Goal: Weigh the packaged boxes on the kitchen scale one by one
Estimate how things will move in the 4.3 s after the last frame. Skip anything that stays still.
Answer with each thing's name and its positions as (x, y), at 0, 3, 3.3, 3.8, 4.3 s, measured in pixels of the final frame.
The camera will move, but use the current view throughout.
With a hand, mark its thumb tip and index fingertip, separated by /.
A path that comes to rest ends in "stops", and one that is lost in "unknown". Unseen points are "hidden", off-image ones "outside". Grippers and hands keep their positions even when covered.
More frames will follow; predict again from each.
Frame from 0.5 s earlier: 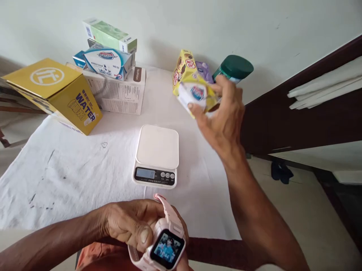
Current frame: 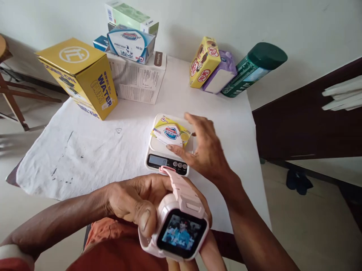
yellow and white soap box: (171, 133) (126, 28) stops
pink smartwatch: (181, 230) hidden hidden hidden (179, 198)
yellow chocolate puff snack box: (204, 62) (204, 62) (204, 62) (200, 53) (198, 113)
left hand: (147, 223)/(197, 219) (177, 185)/(181, 173) (153, 173)/(154, 136) (161, 171)/(157, 136) (165, 174)/(160, 135)
right hand: (171, 143)/(182, 114) (214, 76)/(225, 74) (202, 61)/(222, 49) (203, 51)/(213, 46) (211, 117)/(216, 105)

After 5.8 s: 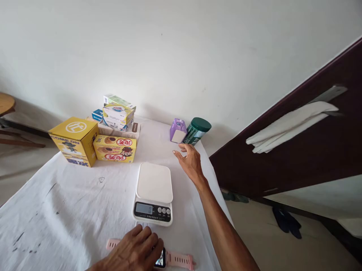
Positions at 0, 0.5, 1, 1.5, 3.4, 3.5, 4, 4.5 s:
purple tissue pack: (178, 130) (178, 130) (179, 130) (178, 134) (70, 171) stops
green lidded jar: (196, 131) (196, 131) (196, 131) (196, 131) (196, 131) (196, 131) (195, 132) (174, 159)
right hand: (175, 151)/(177, 147) (175, 135)/(184, 134) (180, 134)/(185, 134) (177, 144)/(186, 140) (160, 140)/(173, 129) (183, 132)/(207, 126) (191, 127)/(210, 125) (172, 163)/(188, 139)

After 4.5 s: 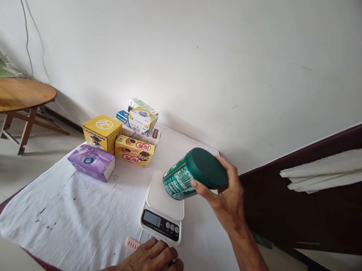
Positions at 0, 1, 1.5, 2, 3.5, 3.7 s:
green lidded jar: (194, 174) (176, 176) (122, 164) (126, 163) (193, 188) (202, 157)
left hand: outside/(181, 262) (155, 233)/(159, 193) (164, 233)/(166, 198) unknown
right hand: (192, 178)/(214, 156) (169, 177)/(196, 146) (111, 169)/(133, 139) (115, 177)/(142, 138) (179, 201)/(192, 185) (188, 164)/(202, 156)

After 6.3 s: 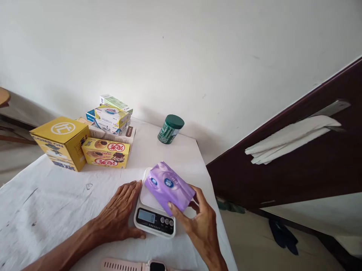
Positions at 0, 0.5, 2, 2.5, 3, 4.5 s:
purple tissue pack: (169, 187) (187, 139) (175, 137) stops
large yellow WATER box: (61, 143) (61, 143) (61, 143) (61, 143) (14, 146) (178, 181)
left hand: (146, 238)/(143, 183) (145, 238)/(142, 183) (146, 245)/(141, 183) (144, 245)/(145, 188) (144, 244)/(145, 190) (145, 240)/(144, 183)
right hand: (172, 204)/(182, 187) (183, 142)/(195, 143) (107, 146)/(124, 135) (46, 153)/(65, 124) (7, 161)/(31, 115) (169, 202)/(178, 184)

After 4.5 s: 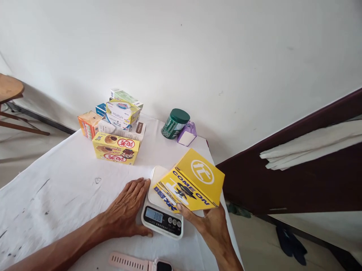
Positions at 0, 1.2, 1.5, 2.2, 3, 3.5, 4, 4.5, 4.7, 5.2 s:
yellow and white soap box: (123, 111) (123, 111) (123, 111) (152, 112) (169, 195) (183, 135) (182, 110) stops
large yellow WATER box: (189, 183) (205, 136) stops
blue and white soap box: (120, 121) (120, 121) (120, 121) (120, 121) (120, 121) (120, 121) (120, 121) (120, 121) (116, 119) (163, 158)
right hand: (180, 203)/(190, 185) (201, 134)/(220, 130) (129, 123)/(148, 102) (143, 124)/(158, 112) (171, 207)/(182, 185) (183, 143)/(193, 136) (179, 113)/(190, 111) (112, 113)/(124, 107) (111, 124)/(121, 115) (158, 162)/(166, 148)

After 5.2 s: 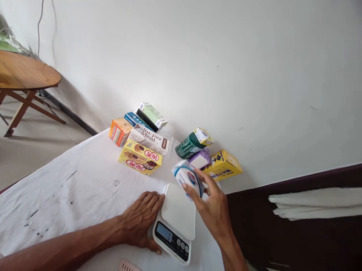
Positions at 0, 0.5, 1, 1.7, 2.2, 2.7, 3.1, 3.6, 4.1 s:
yellow chocolate puff snack box: (140, 157) (140, 157) (140, 157) (140, 157) (140, 157) (140, 157) (140, 157) (138, 158) (172, 160)
blue and white soap box: (188, 178) (184, 214) (183, 213) (234, 136) (213, 131) (208, 132) stops
left hand: (164, 260)/(167, 198) (163, 257)/(169, 198) (162, 253)/(170, 198) (163, 249)/(170, 197) (164, 250)/(168, 197) (164, 257)/(167, 198) stops
right hand: (185, 181)/(191, 170) (185, 220)/(196, 202) (185, 221)/(189, 204) (228, 139)/(236, 139) (209, 131)/(219, 131) (187, 132)/(202, 122) (137, 155)/(147, 140) (143, 164)/(148, 152) (177, 179)/(183, 169)

